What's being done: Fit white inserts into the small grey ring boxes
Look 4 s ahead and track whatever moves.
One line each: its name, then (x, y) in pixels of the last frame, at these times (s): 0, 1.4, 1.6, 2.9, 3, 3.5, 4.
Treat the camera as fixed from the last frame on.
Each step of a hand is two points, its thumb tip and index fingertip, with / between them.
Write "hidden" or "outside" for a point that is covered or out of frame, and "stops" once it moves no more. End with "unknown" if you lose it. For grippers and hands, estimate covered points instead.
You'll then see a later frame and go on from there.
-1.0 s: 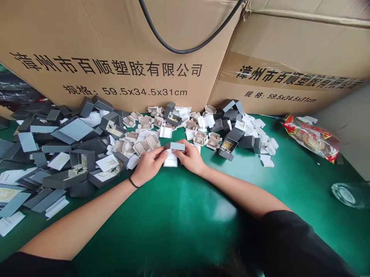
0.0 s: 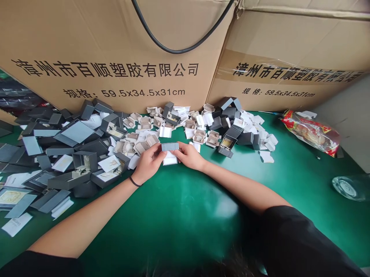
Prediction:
small grey ring box: (170, 149) (168, 147) (184, 126) hidden hidden hidden hidden
left hand: (166, 151)/(167, 147) (167, 163)/(164, 139) (185, 139)/(180, 118) (146, 164)/(151, 158) (143, 164)/(147, 156) (121, 181)/(120, 169) (117, 182)/(114, 179)
right hand: (170, 151)/(173, 153) (166, 160)/(164, 153) (183, 137)/(178, 135) (166, 145)/(159, 136) (166, 139)/(160, 132) (174, 149)/(173, 145) (180, 152)/(180, 147)

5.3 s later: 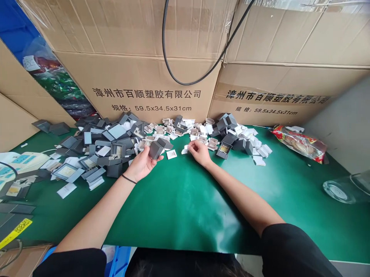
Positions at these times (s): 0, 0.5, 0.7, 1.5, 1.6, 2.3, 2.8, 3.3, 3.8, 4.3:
small grey ring box: (158, 148) (158, 156) (162, 158) (167, 153) (167, 154) (190, 150) (190, 150) (190, 149) (190, 151) (187, 147)
white ring box insert: (190, 146) (188, 147) (187, 148) (192, 143) (192, 143) (197, 133) (190, 145) (189, 148) (188, 149) hidden
left hand: (149, 145)/(159, 145) (151, 147)/(156, 152) (154, 154)/(153, 156) (166, 158)/(166, 147) (164, 154)/(167, 146) (189, 142)/(195, 144) (188, 143)/(193, 143) (188, 143)/(193, 144) (191, 153)/(192, 145) (191, 151)/(191, 143)
right hand: (189, 147)/(189, 148) (189, 147)/(188, 148) (189, 147)/(188, 148) (195, 143)/(193, 144) (194, 143)/(193, 144) (203, 126)/(205, 130) (194, 141)/(194, 143) (193, 145)/(193, 147) (191, 148)/(191, 149) (190, 151)/(187, 148)

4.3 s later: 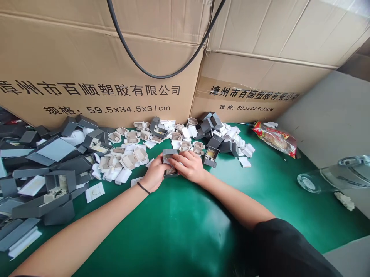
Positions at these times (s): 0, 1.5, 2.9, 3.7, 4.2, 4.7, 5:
small grey ring box: (171, 162) (168, 162) (177, 167) (174, 171) (176, 171) (158, 159) (155, 157)
white ring box insert: hidden hidden (177, 172) (174, 176) (176, 176) (163, 163) (155, 155)
left hand: (175, 167)/(174, 155) (171, 166)/(171, 156) (177, 171)/(176, 160) (183, 169)/(179, 161) (182, 170)/(180, 161) (162, 165)/(162, 153) (160, 160)/(163, 151)
right hand: (174, 166)/(170, 162) (167, 172)/(171, 159) unknown

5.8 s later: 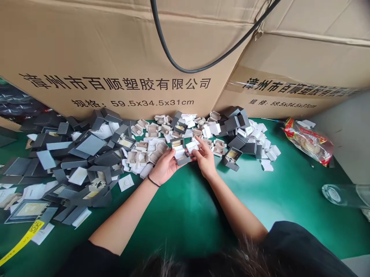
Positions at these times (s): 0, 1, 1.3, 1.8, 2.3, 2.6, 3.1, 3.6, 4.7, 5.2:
small grey ring box: (181, 153) (185, 157) (187, 156) (188, 157) (189, 163) (184, 168) (182, 165) (181, 162) (195, 177) (197, 178)
white ring box insert: (193, 145) (187, 151) (188, 153) (187, 155) (187, 158) (184, 170) (183, 165) (182, 162) hidden hidden
left hand: (175, 149)/(181, 144) (179, 152)/(187, 151) (181, 153)/(186, 151) (181, 154)/(184, 154) (182, 155)/(185, 153) (187, 159)/(190, 156) (187, 157)/(194, 157) (185, 155)/(193, 156) (196, 176)/(201, 167) (199, 174)/(204, 163)
right hand: (194, 150)/(195, 138) (197, 150)/(193, 147) (195, 150)/(189, 148) (194, 150)/(191, 150) (190, 152)/(190, 148) (189, 159)/(181, 153) (210, 152)/(207, 150) (211, 150)/(207, 149) (205, 152)/(202, 155) (204, 152)/(198, 146)

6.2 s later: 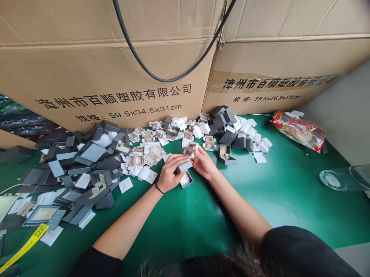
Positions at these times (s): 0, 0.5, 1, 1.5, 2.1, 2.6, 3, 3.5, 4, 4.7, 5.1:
small grey ring box: (185, 174) (173, 162) (181, 163) (178, 161) (180, 160) (181, 161) (180, 159) (179, 159) (180, 157) (177, 156) (177, 155)
white ring box insert: (190, 150) (190, 150) (190, 152) (188, 154) (185, 159) (186, 161) (186, 160) (184, 160) (186, 159) hidden hidden
left hand: (187, 170)/(191, 160) (173, 155)/(173, 147) (185, 164)/(179, 157) (183, 165)/(176, 146) (184, 167)/(178, 145) (185, 167)/(180, 144) (184, 167)/(179, 144) (182, 168)/(180, 146) (182, 167)/(178, 144) stops
right hand: (195, 149)/(191, 145) (193, 150)/(192, 145) (190, 153)/(191, 145) (188, 160)/(188, 148) (184, 166)/(182, 153) (184, 168)/(181, 153) (186, 167)/(185, 160) (186, 168)/(185, 161) (185, 165)/(182, 159) (182, 165)/(181, 160) (182, 166)/(184, 164)

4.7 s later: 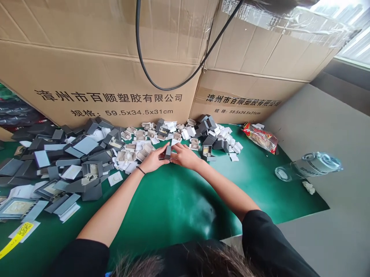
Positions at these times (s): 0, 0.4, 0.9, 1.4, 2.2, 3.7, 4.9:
small grey ring box: (167, 153) (167, 153) (167, 154) (167, 154) (168, 155) (176, 158) (176, 158)
white ring box insert: hidden hidden hidden (171, 158) hidden (181, 159) (176, 163)
left hand: (170, 161)/(168, 142) (170, 162)/(169, 143) (170, 162)/(170, 145) (170, 162)/(170, 144) (171, 164)/(171, 144) (174, 164)/(174, 149) (174, 159)/(177, 158)
right hand: (171, 161)/(171, 158) (171, 161)/(173, 161) (172, 163)/(170, 161) (176, 162)/(170, 157) (173, 160)/(175, 162) (181, 155)/(183, 156) (179, 156)/(181, 161)

